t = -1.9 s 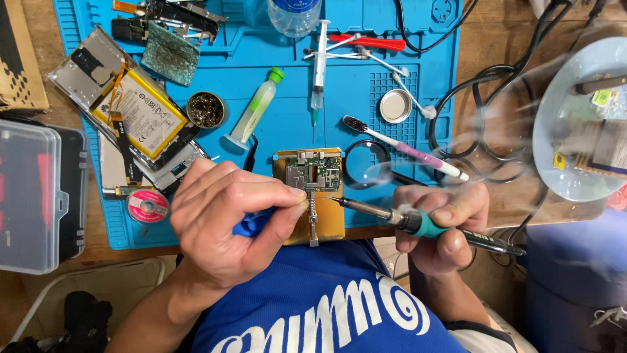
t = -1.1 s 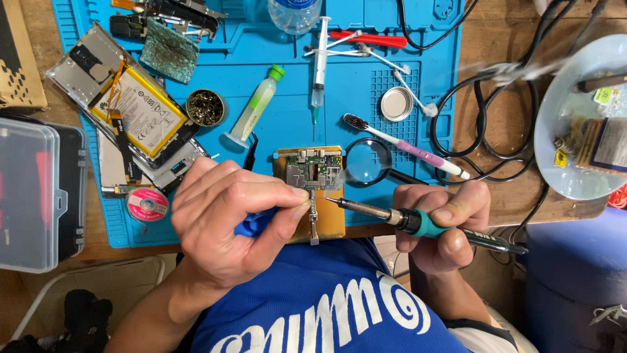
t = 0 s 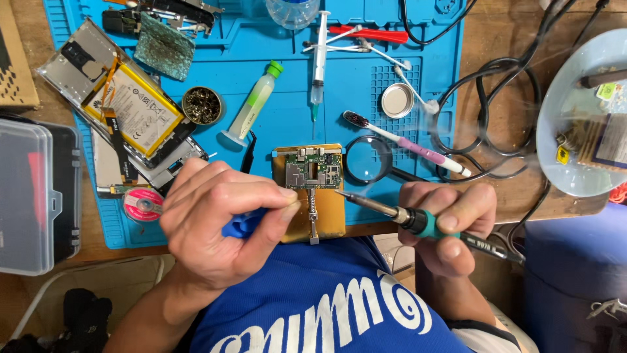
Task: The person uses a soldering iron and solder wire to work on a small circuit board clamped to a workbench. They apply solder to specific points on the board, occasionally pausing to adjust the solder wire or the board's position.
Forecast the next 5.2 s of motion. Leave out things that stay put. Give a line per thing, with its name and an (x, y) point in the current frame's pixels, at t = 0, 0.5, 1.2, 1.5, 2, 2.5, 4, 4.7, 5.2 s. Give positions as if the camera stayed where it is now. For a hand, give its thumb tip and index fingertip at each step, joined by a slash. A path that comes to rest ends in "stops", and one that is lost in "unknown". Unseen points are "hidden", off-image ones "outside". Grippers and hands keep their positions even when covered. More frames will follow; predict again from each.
soldering iron with teal grip: (425, 225) (429, 224) (413, 205) (405, 202) (400, 200) (397, 200) (395, 201) (401, 201) (395, 201)
blue spool of solder wire: (242, 222) (229, 219) hidden hidden hidden hidden hidden hidden hidden
left hand: (291, 194)/(282, 196) (270, 196)/(260, 195) (266, 188)/(266, 187) (270, 192)/(266, 186) stops
right hand: (445, 240)/(448, 223) (442, 251)/(452, 235) (419, 214)/(434, 201) (415, 212)/(429, 198) (406, 212)/(424, 196) (402, 212)/(421, 197) (399, 214)/(417, 199) (407, 213)/(425, 197) (401, 215)/(418, 198)

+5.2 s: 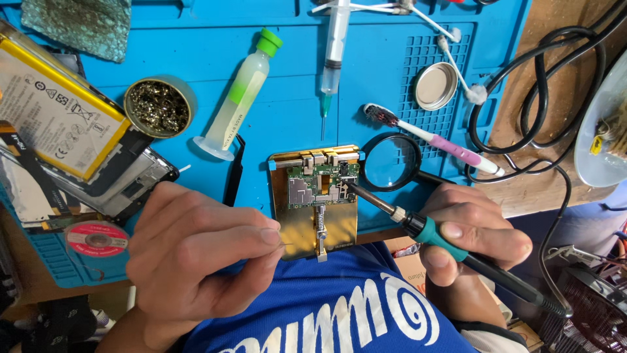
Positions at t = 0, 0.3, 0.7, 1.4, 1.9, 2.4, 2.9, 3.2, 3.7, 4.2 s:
soldering iron with teal grip: (431, 233) (427, 233) (425, 231) (430, 225) (431, 226) (431, 227) (445, 229) (435, 230) (465, 262) (483, 295)
left hand: (276, 236)/(269, 232) (276, 237)/(270, 233) (277, 239)/(269, 234) (277, 241)/(269, 233) (278, 243)/(269, 234) (277, 240)/(269, 232) (278, 243)/(269, 233) (274, 240)/(274, 237) (254, 291)/(257, 301) (239, 331)/(237, 329)
right hand: (441, 257)/(461, 231) (430, 251)/(452, 231) (429, 248)/(449, 228) (439, 242)/(458, 220) (441, 245)/(461, 225) (442, 244)/(460, 224) (460, 245)/(476, 226) (448, 249)/(466, 227) (486, 303)/(490, 266) (517, 352)/(511, 287)

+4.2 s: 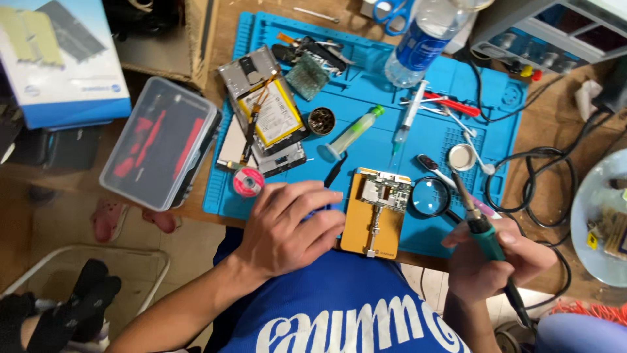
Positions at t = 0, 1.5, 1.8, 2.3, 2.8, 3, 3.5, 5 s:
soldering iron with teal grip: (486, 238) (487, 239) (494, 247) (494, 228) (475, 213) (473, 209) (473, 203) (441, 242)
pink spool of desoldering wick: (248, 182) (389, 239) (387, 239) (366, 225) (372, 227) (363, 230) (347, 217) hidden
left hand: (342, 215)/(339, 218) (413, 231)/(413, 221) (413, 224)/(417, 228) (414, 239)/(412, 237) (413, 235)/(415, 237) (408, 238)/(415, 234) (402, 223)/(406, 220) (397, 186)/(388, 186)
right hand: (507, 267)/(504, 240) (406, 267)/(466, 263) (415, 260)/(472, 270) (418, 260)/(476, 254) (420, 246)/(466, 241) (419, 244)/(468, 237) (420, 233)/(465, 231) (442, 253)/(454, 245)

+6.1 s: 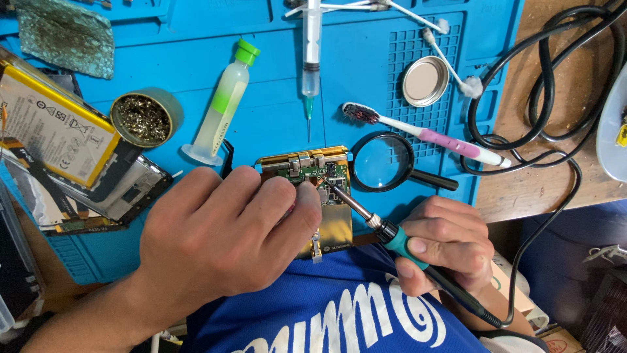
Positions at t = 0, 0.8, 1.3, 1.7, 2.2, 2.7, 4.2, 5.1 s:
left hand: (318, 188)/(302, 193) (319, 189)/(300, 192) (316, 184)/(295, 195) (312, 180)/(295, 195) (316, 181)/(292, 195) (315, 182)/(288, 196) (316, 189)/(289, 193) (320, 189)/(299, 194)

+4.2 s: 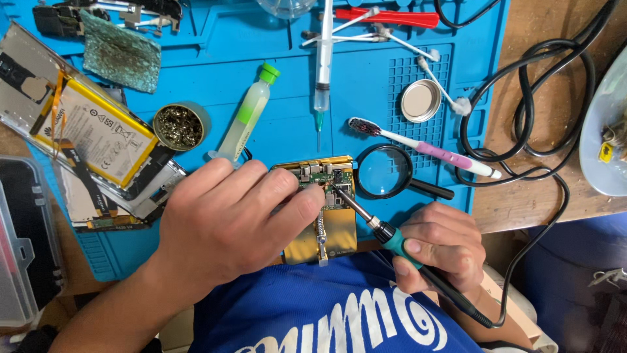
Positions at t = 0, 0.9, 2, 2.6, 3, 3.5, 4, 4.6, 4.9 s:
soldering iron with teal grip: (397, 242) (398, 242) (456, 230) (453, 235) (464, 237) (533, 265) (502, 285) (442, 299) (470, 310)
pink spool of desoldering wick: hidden hidden hidden hidden (294, 294) outside hidden hidden hidden
left hand: (327, 191)/(303, 194) (329, 191)/(311, 195) (314, 205)/(324, 191) (293, 225)/(301, 217) (323, 291)/(316, 290) outside (209, 306)/(192, 349) (141, 291)/(148, 312) (160, 284)/(161, 290)
right hand: (399, 259)/(415, 248) (403, 258)/(418, 249) (458, 277)/(462, 245) (463, 286)/(463, 252) (478, 304)/(457, 257) (467, 306)/(505, 301) (451, 306)/(432, 295) (361, 295)/(374, 319) (384, 294)/(393, 322)

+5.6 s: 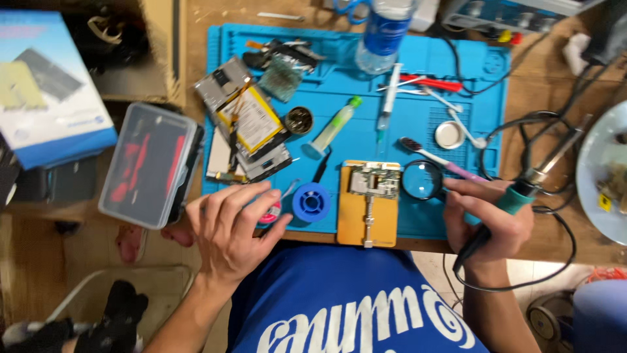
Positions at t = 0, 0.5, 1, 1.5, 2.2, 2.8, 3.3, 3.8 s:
soldering iron with teal grip: (512, 201) (492, 197) (504, 202) (508, 203) (500, 204) (509, 217) (558, 225) (502, 211)
blue-handled scissors: (353, 8) (353, 8) (353, 8) (353, 8) outside (333, 25) (427, 221) (411, 248)
left hand: (290, 206)/(276, 194) (271, 213)/(266, 206) (279, 207)/(278, 195) (296, 162)/(307, 139) (326, 13)/(337, 14) (304, 27)/(300, 35) (405, 247)/(388, 249) (412, 254)/(404, 252)
right hand: (454, 196)/(457, 202) (435, 194)/(441, 201) (445, 200)/(454, 204) (449, 202)/(461, 206) (444, 207)/(452, 208) (451, 219)/(461, 220) (483, 273)/(516, 251) (443, 265)/(471, 244)

